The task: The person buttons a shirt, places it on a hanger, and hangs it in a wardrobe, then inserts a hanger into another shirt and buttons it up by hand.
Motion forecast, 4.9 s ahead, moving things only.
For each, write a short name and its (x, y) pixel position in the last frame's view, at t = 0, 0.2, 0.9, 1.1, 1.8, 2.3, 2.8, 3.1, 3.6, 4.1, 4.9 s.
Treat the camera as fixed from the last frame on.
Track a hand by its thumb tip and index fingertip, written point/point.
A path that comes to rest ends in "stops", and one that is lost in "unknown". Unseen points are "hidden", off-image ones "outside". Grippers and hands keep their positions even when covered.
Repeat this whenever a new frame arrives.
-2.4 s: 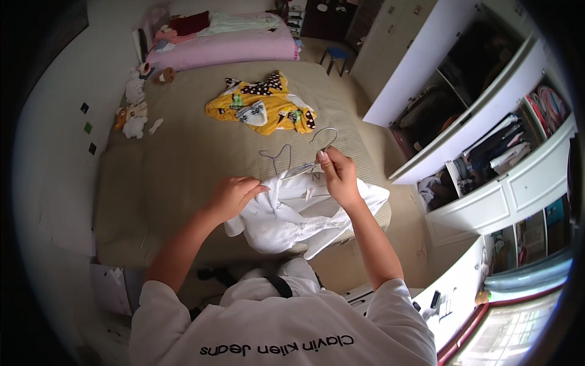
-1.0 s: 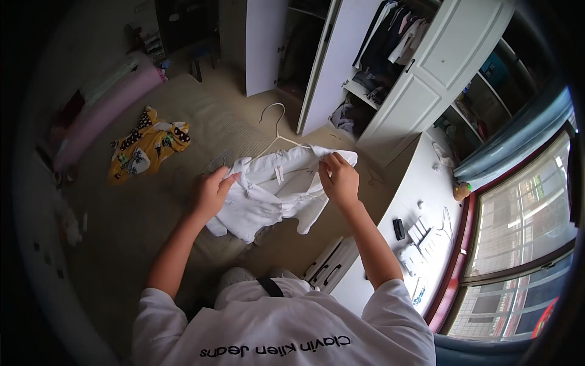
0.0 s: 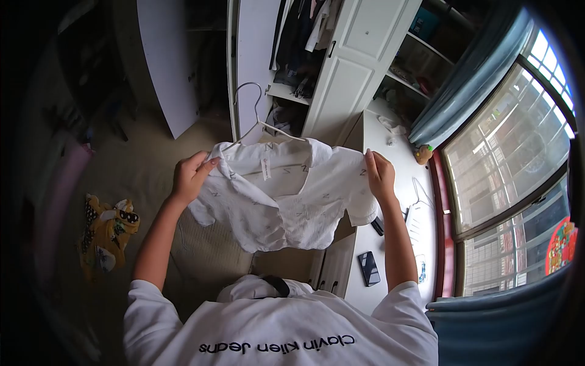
white shirt with letter print: (282, 197) (277, 166) (333, 106) (352, 90) (350, 74) (332, 49) (330, 35) (330, 33) (331, 24) (322, 18) (316, 9)
white wire hanger with metal hook: (260, 124) (274, 97) (333, 73) (351, 60) (350, 54) (331, 29) (345, 21) (351, 16) (343, 9) (337, 7) outside
left hand: (215, 160)/(201, 170) (227, 126)/(214, 136) (292, 79)/(295, 79) (314, 71)/(316, 66) (316, 54)/(317, 50) (305, 36)/(304, 34) (318, 30)/(321, 23) (321, 28)/(322, 21) (332, 24)/(332, 16) (327, 17)/(325, 15) (314, 20)/(313, 18)
right hand: (364, 154)/(369, 162) (339, 131)/(344, 126) (367, 93)/(371, 94) (383, 81)/(386, 83) (373, 80)/(369, 87) (354, 49)/(348, 53) (357, 37)/(353, 40) (354, 34)/(352, 35) (335, 34)/(335, 31) (317, 29)/(320, 27) outside

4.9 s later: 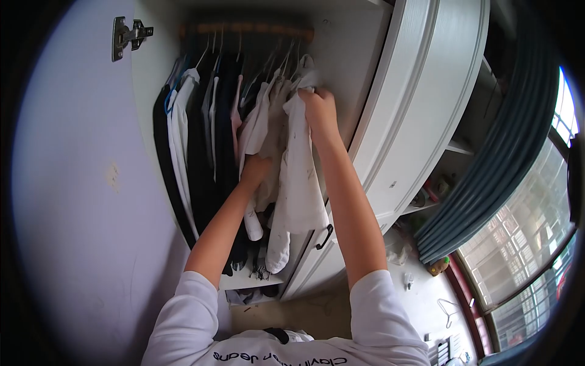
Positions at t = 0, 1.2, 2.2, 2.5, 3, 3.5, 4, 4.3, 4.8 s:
white shirt with letter print: (300, 174) (302, 140) stops
white long-sleeved shirt: (254, 146) (259, 151) (263, 150) (267, 152) (265, 162) stops
left hand: (270, 160)/(262, 150) (266, 175)/(265, 170) (263, 162)/(265, 169) (279, 178)/(274, 189) (270, 183)/(258, 165) (260, 274)/(261, 251) (262, 302)/(250, 282) (273, 325)/(252, 316) outside
right hand: (300, 88)/(299, 94) (267, 178)/(274, 172) (271, 231)/(278, 224) (271, 219)/(279, 210) (282, 236)/(291, 218) (276, 280)/(277, 265) (295, 296)/(293, 277) (302, 312)/(300, 294) (285, 362)/(279, 359)

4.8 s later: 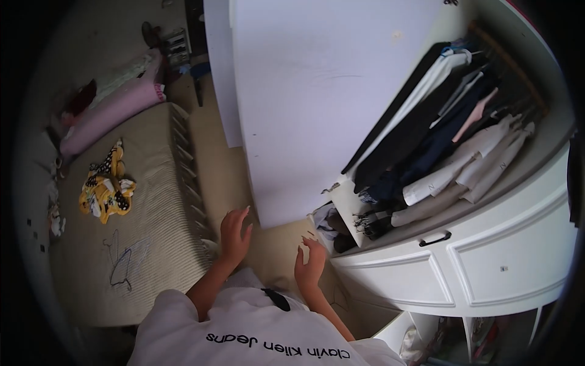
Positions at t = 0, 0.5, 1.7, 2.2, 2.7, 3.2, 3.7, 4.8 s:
left hand: (249, 227)/(246, 209) (166, 209)/(166, 200) (100, 215)/(99, 213) (110, 183)/(107, 180) (106, 168)/(105, 166) (120, 144)/(119, 142) (142, 95)/(142, 93) (150, 71)/(150, 71)
right hand: (301, 249)/(305, 240) (217, 216)/(214, 212) (125, 178)/(125, 176) (133, 159)/(132, 156) (134, 140)/(134, 139) (150, 118)/(150, 116) (169, 84)/(169, 82) (163, 62)/(163, 61)

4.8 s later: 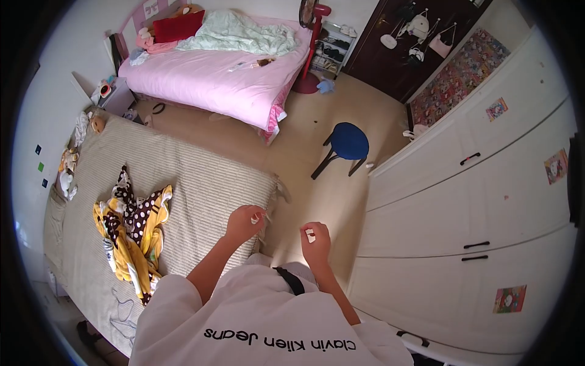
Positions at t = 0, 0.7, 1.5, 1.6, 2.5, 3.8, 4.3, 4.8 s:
left hand: (261, 219)/(262, 215) (288, 133)/(289, 128) (273, 101)/(273, 100) (263, 95)/(265, 94) (198, 72)/(196, 70) (117, 65)/(117, 64) (104, 81)/(104, 81) (87, 88)/(86, 89)
right hand: (304, 231)/(305, 229) (326, 133)/(327, 132) (308, 90)/(308, 88) (296, 80)/(296, 79) (213, 59)/(213, 58) (133, 49)/(133, 49) (117, 67)/(116, 67) (95, 82)/(95, 83)

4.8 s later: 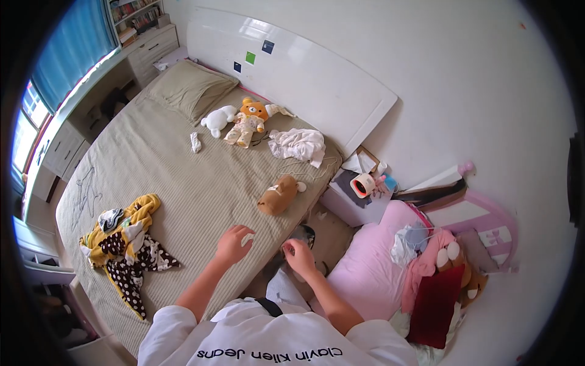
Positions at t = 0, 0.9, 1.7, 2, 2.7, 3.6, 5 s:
pale pink patterned garment: (297, 145) (297, 145) (290, 147) (263, 152) (163, 293) outside hidden
thin white wire hanger: (300, 168) (300, 168) (302, 161) (285, 156) (173, 288) outside hidden
left hand: (251, 241)/(253, 235) (310, 159)/(304, 140) (289, 159)/(288, 154) (265, 172)/(262, 163) (168, 321)/(161, 314) outside unknown
right hand: (287, 248)/(287, 245) (317, 166)/(321, 176) (296, 156)/(293, 154) (274, 163)/(270, 165) (172, 299)/(181, 306) outside unknown

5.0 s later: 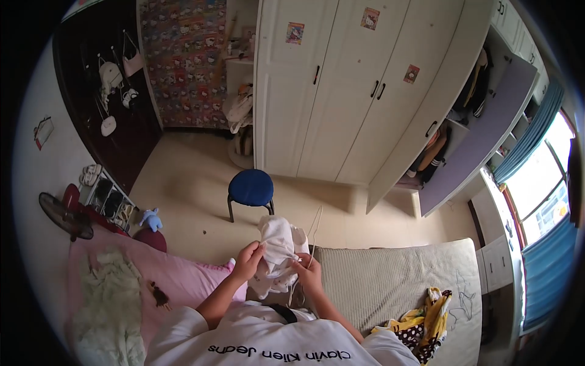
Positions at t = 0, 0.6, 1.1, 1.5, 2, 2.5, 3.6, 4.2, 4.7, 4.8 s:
pale pink patterned garment: (278, 254) (305, 199) (369, 154) (392, 168) (407, 161) (417, 162) (464, 195) (481, 190) (486, 189) (488, 190)
thin white wire hanger: (309, 252) (336, 188) (393, 160) (413, 170) (435, 180) (420, 175) (477, 206) (492, 196) (501, 203) (503, 206)
left hand: (263, 246)/(260, 256) (300, 177)/(301, 184) (360, 164)/(363, 152) (380, 169)/(382, 168) (410, 148)/(409, 150) (425, 165)/(428, 164) (482, 131)/(492, 130) (475, 190)/(482, 188) (484, 180)/(484, 182) (487, 180)/(487, 182)
right hand: (292, 260)/(293, 255) (325, 191)/(323, 190) (385, 156)/(383, 155) (415, 166)/(415, 166) (432, 176)/(432, 179) (422, 166)/(426, 169) (471, 201)/(471, 201) (488, 193)/(487, 192) (496, 199)/(497, 200) (498, 203)/(499, 204)

